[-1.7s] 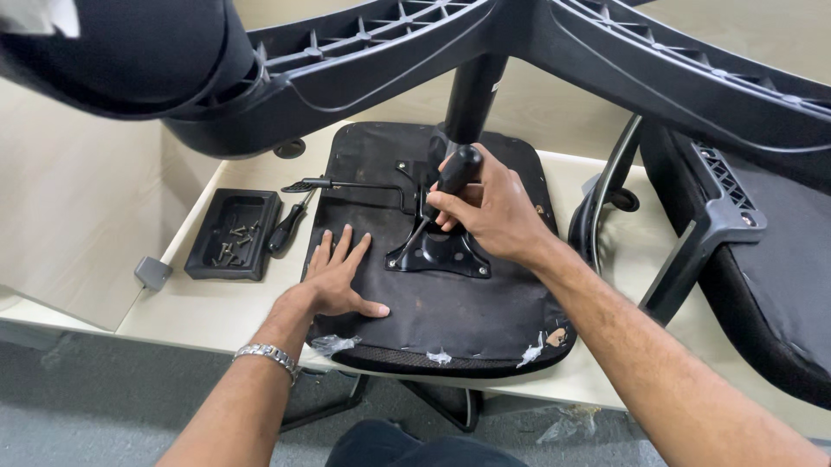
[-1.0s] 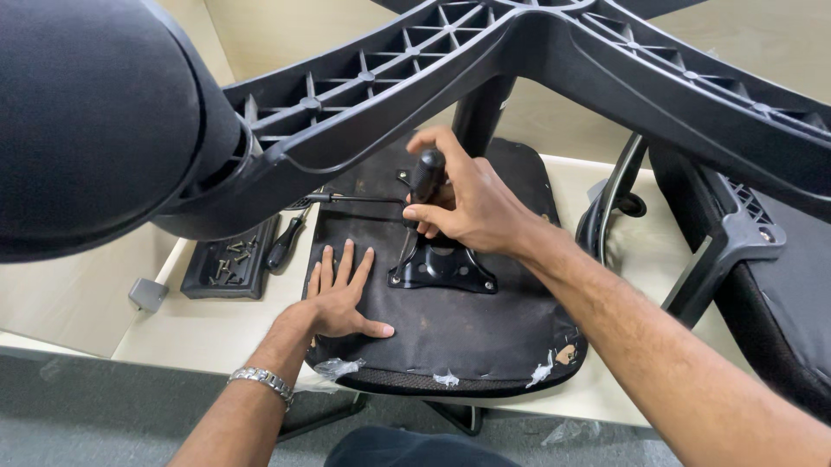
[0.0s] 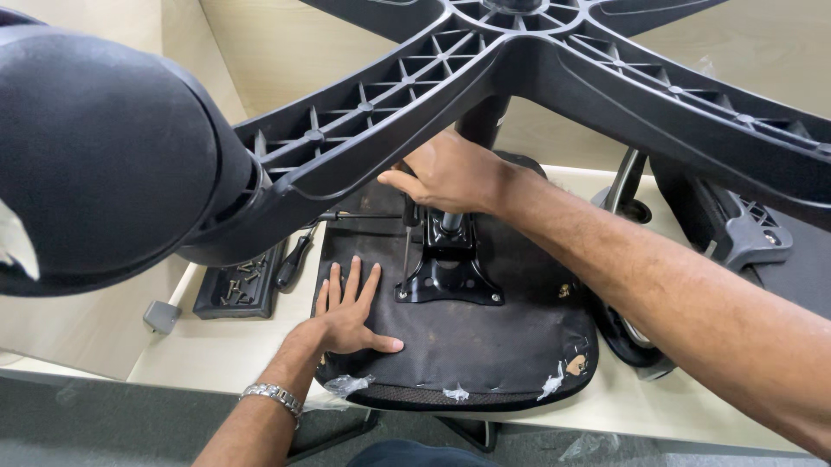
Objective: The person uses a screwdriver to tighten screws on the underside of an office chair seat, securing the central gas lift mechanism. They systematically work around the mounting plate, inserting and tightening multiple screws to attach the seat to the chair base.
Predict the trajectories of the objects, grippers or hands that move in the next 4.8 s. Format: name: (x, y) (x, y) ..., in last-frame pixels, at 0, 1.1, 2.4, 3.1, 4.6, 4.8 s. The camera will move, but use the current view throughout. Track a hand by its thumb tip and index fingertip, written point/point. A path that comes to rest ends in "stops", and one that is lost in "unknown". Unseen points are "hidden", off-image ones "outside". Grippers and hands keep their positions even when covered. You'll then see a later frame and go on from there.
long black-handled screwdriver: (409, 223) (410, 227) (406, 226) (411, 227) (425, 217) (432, 221)
right hand: (381, 185)/(386, 154) (400, 211)/(419, 173) (403, 198)/(418, 196) (411, 203)/(413, 176) (408, 200)/(437, 182) (418, 205)/(450, 186)

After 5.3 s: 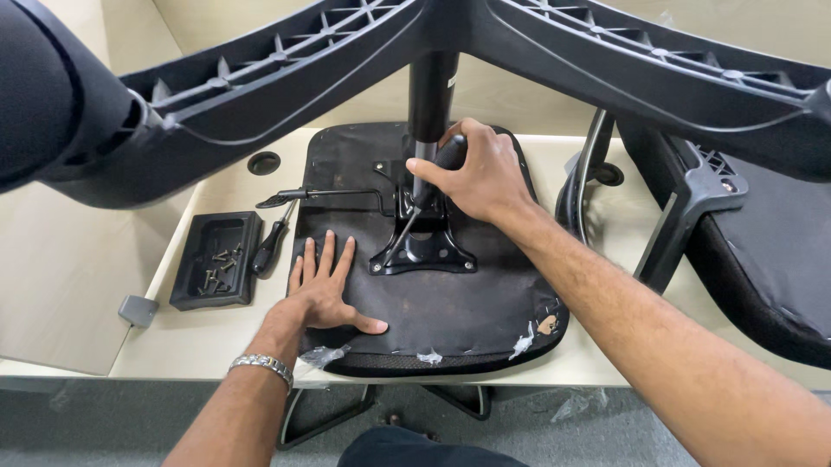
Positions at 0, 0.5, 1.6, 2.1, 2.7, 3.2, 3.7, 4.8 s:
long black-handled screwdriver: (423, 202) (394, 228) (415, 215) (423, 206) (416, 210) (414, 211) (425, 221) (455, 239)
small metal screw: hidden hidden hidden hidden hidden hidden (238, 266) (310, 253)
left hand: (380, 338)/(348, 240) (374, 337)/(351, 241) (379, 335)/(353, 241) (380, 339)/(353, 245) (236, 270)/(242, 252) (243, 287)/(248, 272) (250, 262)/(245, 260) (309, 252)/(306, 243)
right hand: (412, 168)/(446, 149) (393, 186)/(427, 150) (410, 135)/(423, 114) (417, 136)/(444, 121) (419, 134)/(451, 120) (423, 135)/(451, 120) (425, 141)/(461, 114) (458, 185)/(466, 200)

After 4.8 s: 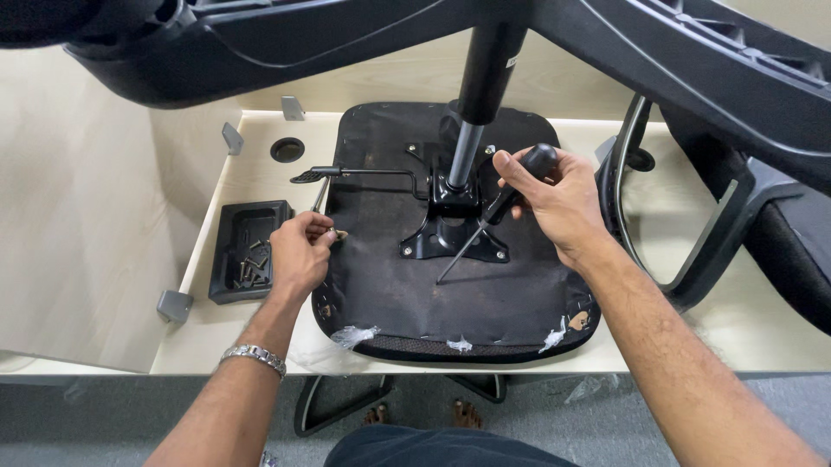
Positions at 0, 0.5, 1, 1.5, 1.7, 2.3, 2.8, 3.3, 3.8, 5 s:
long black-handled screwdriver: (493, 214) (478, 208) (454, 202) (360, 163) (351, 164) (346, 165) (343, 172) (334, 170) (319, 163) (317, 162)
left hand: (332, 233)/(329, 223) (335, 233)/(338, 226) (335, 237)/(343, 229) (345, 240)/(337, 233) (342, 236)/(336, 235) (340, 236)/(337, 236) (340, 239)/(337, 238) (339, 239)/(336, 237) (341, 228)/(336, 226) (332, 227)/(337, 219)
right hand: (498, 157)/(504, 174) (478, 151)/(486, 164) (444, 160)/(456, 159) (350, 140)/(378, 119) (333, 141)/(364, 116) (333, 148)/(355, 118) (333, 157)/(349, 123) (319, 165)/(332, 105) (279, 114)/(294, 121) (285, 132)/(301, 88)

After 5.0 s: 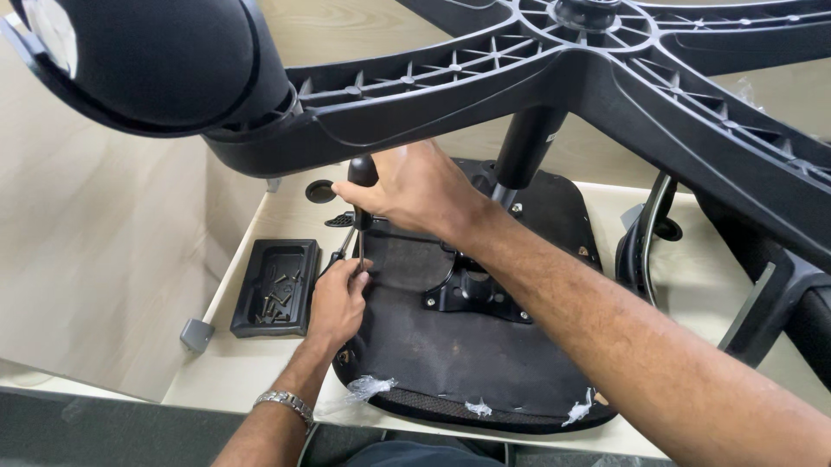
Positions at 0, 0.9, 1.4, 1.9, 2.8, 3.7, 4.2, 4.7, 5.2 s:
long black-handled screwdriver: (362, 217) (381, 211) (372, 215) (365, 214) (370, 213) (356, 221) (359, 220) (356, 223) (361, 217)
left hand: (363, 272)/(368, 264) (369, 269)/(368, 266) (363, 271)/(364, 266) (366, 268)/(362, 269) (363, 269)/(359, 268) (378, 290)/(342, 281) stops
right hand: (337, 189)/(354, 149) (363, 172)/(388, 155) (356, 189)/(381, 167) (360, 185)/(376, 174) (350, 184)/(377, 164) (350, 185)/(362, 184) (348, 190)/(355, 183) (332, 210)/(341, 170) (329, 171)/(333, 169)

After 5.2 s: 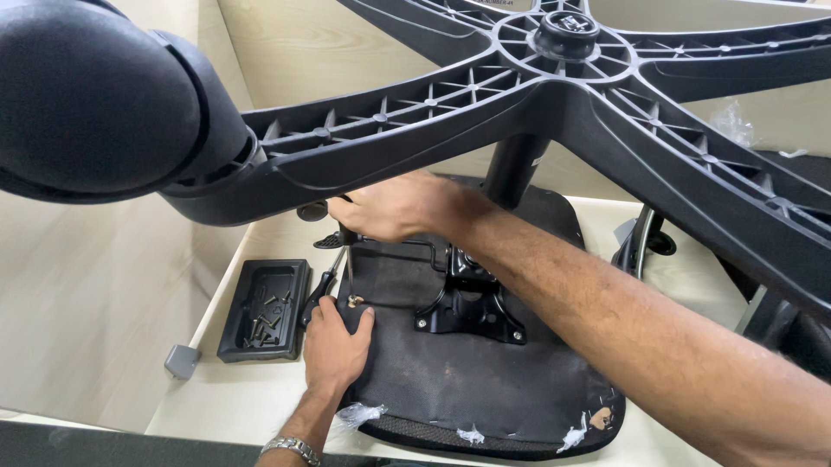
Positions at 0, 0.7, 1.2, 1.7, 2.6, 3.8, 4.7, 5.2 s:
right hand: (315, 195)/(321, 192) (323, 199)/(338, 181) (321, 201)/(329, 189) (313, 209)/(328, 192) (328, 207)/(327, 199) (321, 200)/(327, 190) (316, 206)/(323, 181) (309, 212)/(322, 197)

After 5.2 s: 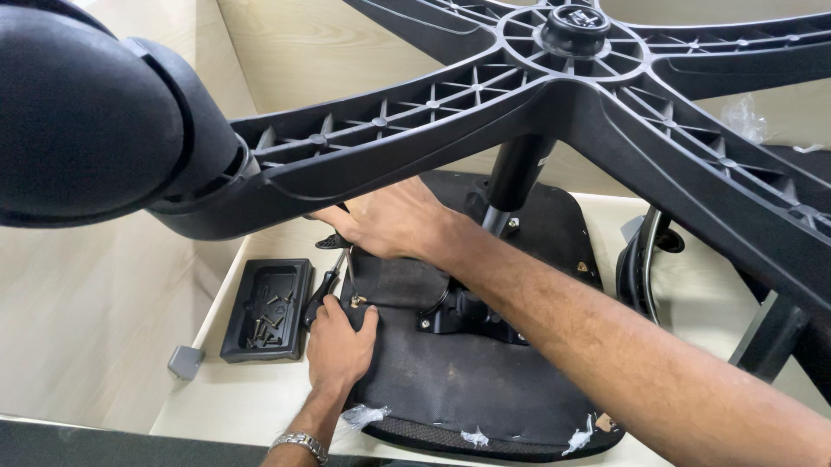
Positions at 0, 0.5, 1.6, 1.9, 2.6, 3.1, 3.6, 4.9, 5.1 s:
left hand: (374, 309)/(337, 307) (374, 309)/(338, 307) (374, 309)/(336, 304) (372, 309)/(335, 303) (359, 290)/(357, 287) (360, 288)/(359, 287) (356, 285)/(356, 285) (363, 289)/(360, 287) (354, 289)/(359, 283)
right hand: (309, 211)/(322, 195) (315, 230)/(331, 208) (306, 217)/(322, 197) (329, 214)/(339, 211) (301, 229)/(323, 208) (311, 211)/(332, 184) (335, 229)/(326, 211) (290, 224)/(323, 192) (326, 212)/(338, 211)

